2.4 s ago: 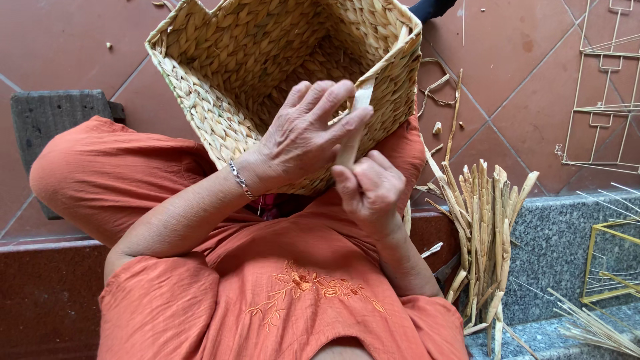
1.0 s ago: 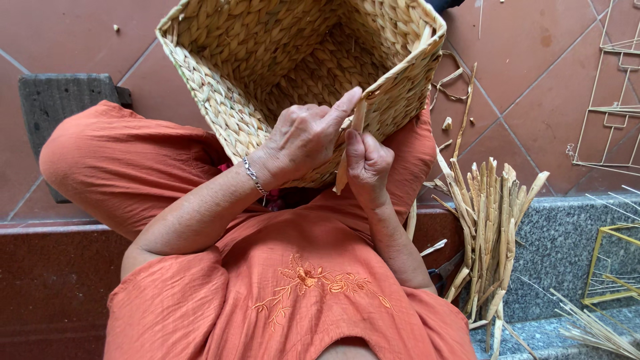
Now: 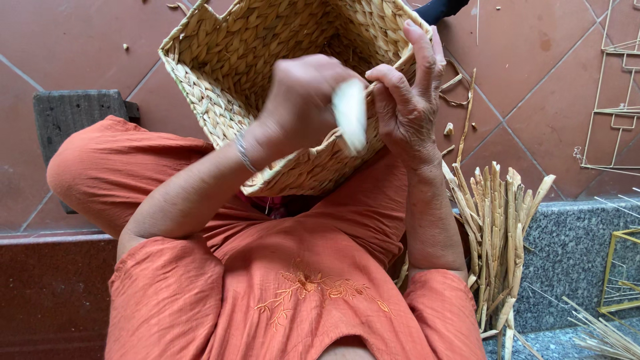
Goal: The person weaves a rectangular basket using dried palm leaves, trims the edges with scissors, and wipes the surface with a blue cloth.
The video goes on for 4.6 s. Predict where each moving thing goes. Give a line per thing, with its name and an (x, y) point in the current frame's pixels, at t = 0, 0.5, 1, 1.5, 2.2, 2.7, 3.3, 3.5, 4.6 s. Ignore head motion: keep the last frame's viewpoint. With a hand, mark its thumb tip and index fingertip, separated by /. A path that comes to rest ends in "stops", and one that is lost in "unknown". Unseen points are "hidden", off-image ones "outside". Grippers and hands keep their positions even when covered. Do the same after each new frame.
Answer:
woven rectangular basket: (298, 80) (297, 79) (289, 78) (293, 79) (281, 81) (283, 80) (288, 82) (291, 81) (294, 80)
dried palm leaf strip: (350, 115) (309, 84) (341, 107) (339, 107) (311, 128) (314, 125) (307, 126) (309, 126) (309, 144)
left hand: (357, 95)/(354, 88) (274, 84)/(286, 108) (341, 123)/(341, 94) (324, 123)/(330, 101) (282, 152)/(287, 146) (292, 131)/(308, 126) (317, 128)/(315, 104) (301, 131)/(294, 129) (315, 119)/(326, 98)
right hand: (370, 83)/(371, 74) (351, 97)/(374, 94) (351, 98)/(368, 89) (348, 88)/(367, 84) (320, 112)/(329, 107) (319, 112)/(326, 103) (326, 101)/(332, 101) (319, 114)/(334, 104) (321, 151)/(331, 136)

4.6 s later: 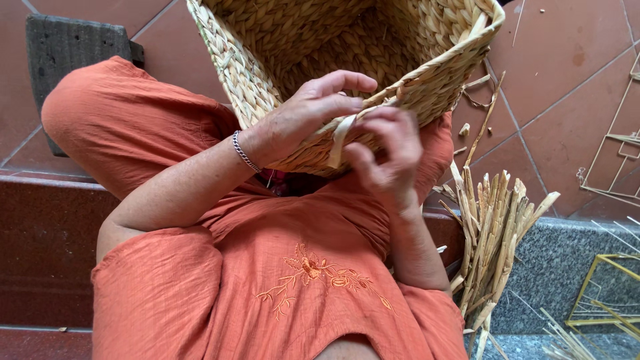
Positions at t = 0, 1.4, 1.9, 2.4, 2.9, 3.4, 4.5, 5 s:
dried palm leaf strip: (342, 132) (342, 113) (334, 119) (339, 114) (337, 112) (343, 110) (344, 112) (349, 113)
left hand: (356, 107)/(368, 86) (327, 121)/(327, 118) (336, 110)/(338, 104) (322, 124)/(334, 117) (316, 114)/(324, 116) (324, 109)/(331, 105) (325, 119)/(331, 114) (329, 136)/(341, 100)
right hand: (355, 142)/(368, 128) (340, 116)/(358, 98) (334, 119)/(363, 100) (341, 122)/(362, 109) (323, 137)/(344, 123) (331, 138)/(347, 122) (328, 139)/(346, 129) (347, 132)/(355, 137)

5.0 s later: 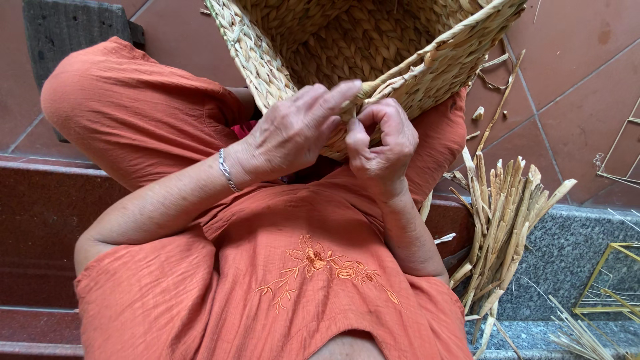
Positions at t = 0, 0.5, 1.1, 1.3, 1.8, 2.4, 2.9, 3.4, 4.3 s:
woven rectangular basket: (358, 45) (359, 45) (354, 46) (356, 44) (353, 47) (371, 37) (366, 10) outside (344, 27)
dried palm leaf strip: (360, 98) (355, 103) (347, 113) (345, 112) (351, 96) hidden hidden hidden hidden
left hand: (337, 122)/(352, 83) (338, 119)/(350, 84) (335, 119)/(348, 93) (321, 110)/(341, 97) (332, 113)/(345, 95) (346, 78)/(347, 69) outside (329, 24)/(307, 37) (249, 47)/(212, 3)
right hand: (357, 119)/(365, 124) (349, 122)/(354, 134) (341, 126)/(344, 136) (353, 127)/(354, 129) (342, 107)/(363, 107) (356, 157)/(358, 154) (354, 148)/(357, 142) (393, 119)/(382, 106) (477, 99)/(471, 80)

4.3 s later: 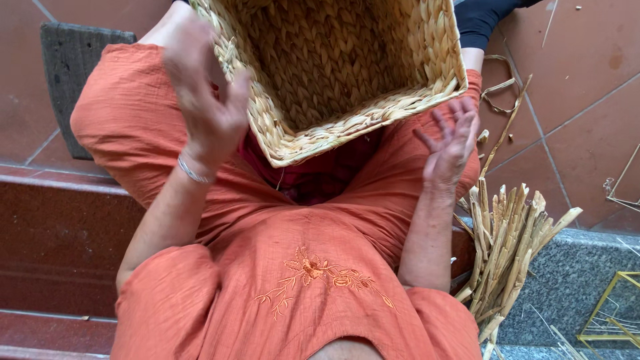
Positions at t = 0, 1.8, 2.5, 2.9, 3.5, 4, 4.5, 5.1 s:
woven rectangular basket: (335, 55) (301, 74) (354, 97) (322, 87) (313, 90) stops
black-handled scissors: hidden (452, 253) (478, 241) (469, 176) (458, 158) (452, 163) (464, 159) (461, 161)
left hand: (249, 75)/(215, 40) (218, 57)/(219, 55) (364, 71)/(366, 79) (440, 58)/(423, 60) (423, 79)/(418, 81) (405, 68)/(406, 72) (423, 74)/(417, 79) (424, 74)/(418, 84)
right hand: (467, 116)/(464, 97) (436, 265)/(451, 261) (498, 275)/(461, 232) (513, 206)/(445, 179) (502, 179)/(436, 166) (461, 182)/(437, 175) (502, 191)/(446, 169) (500, 189)/(444, 170)

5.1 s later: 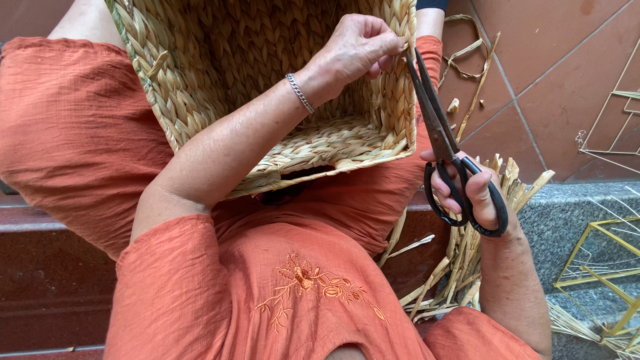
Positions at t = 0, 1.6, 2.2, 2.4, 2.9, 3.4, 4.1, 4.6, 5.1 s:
woven rectangular basket: (270, 75) hidden (289, 125) (303, 127) (301, 132) (292, 130) stops
black-handled scissors: (445, 150) (452, 166) (470, 107) (468, 119) (463, 156) (388, 205) (373, 200) (368, 196) (416, 196)
right hand: (488, 182)/(425, 154) (431, 189)/(435, 165) (452, 112)/(453, 94) unknown

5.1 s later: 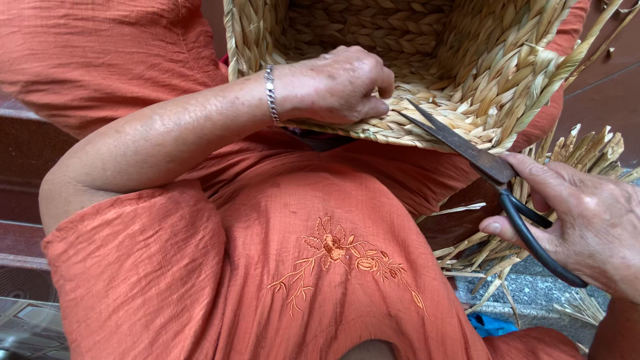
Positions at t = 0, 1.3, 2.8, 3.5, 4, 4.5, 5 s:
woven rectangular basket: (395, 48) (395, 48) (420, 3) (439, 2) outside outside outside
black-handled scissors: (495, 172) (438, 151) (361, 145) (346, 132) (402, 77) outside outside
left hand: (383, 109)/(378, 102) outside (260, 82)/(236, 22) (262, 83)/(240, 17) (261, 9)/outside outside outside
right hand: (483, 225)/(512, 156) (435, 206)/(451, 124) (375, 192)/(364, 127) (354, 176)/(353, 114) (394, 122)/(399, 57) (339, 13)/outside (353, 3)/outside

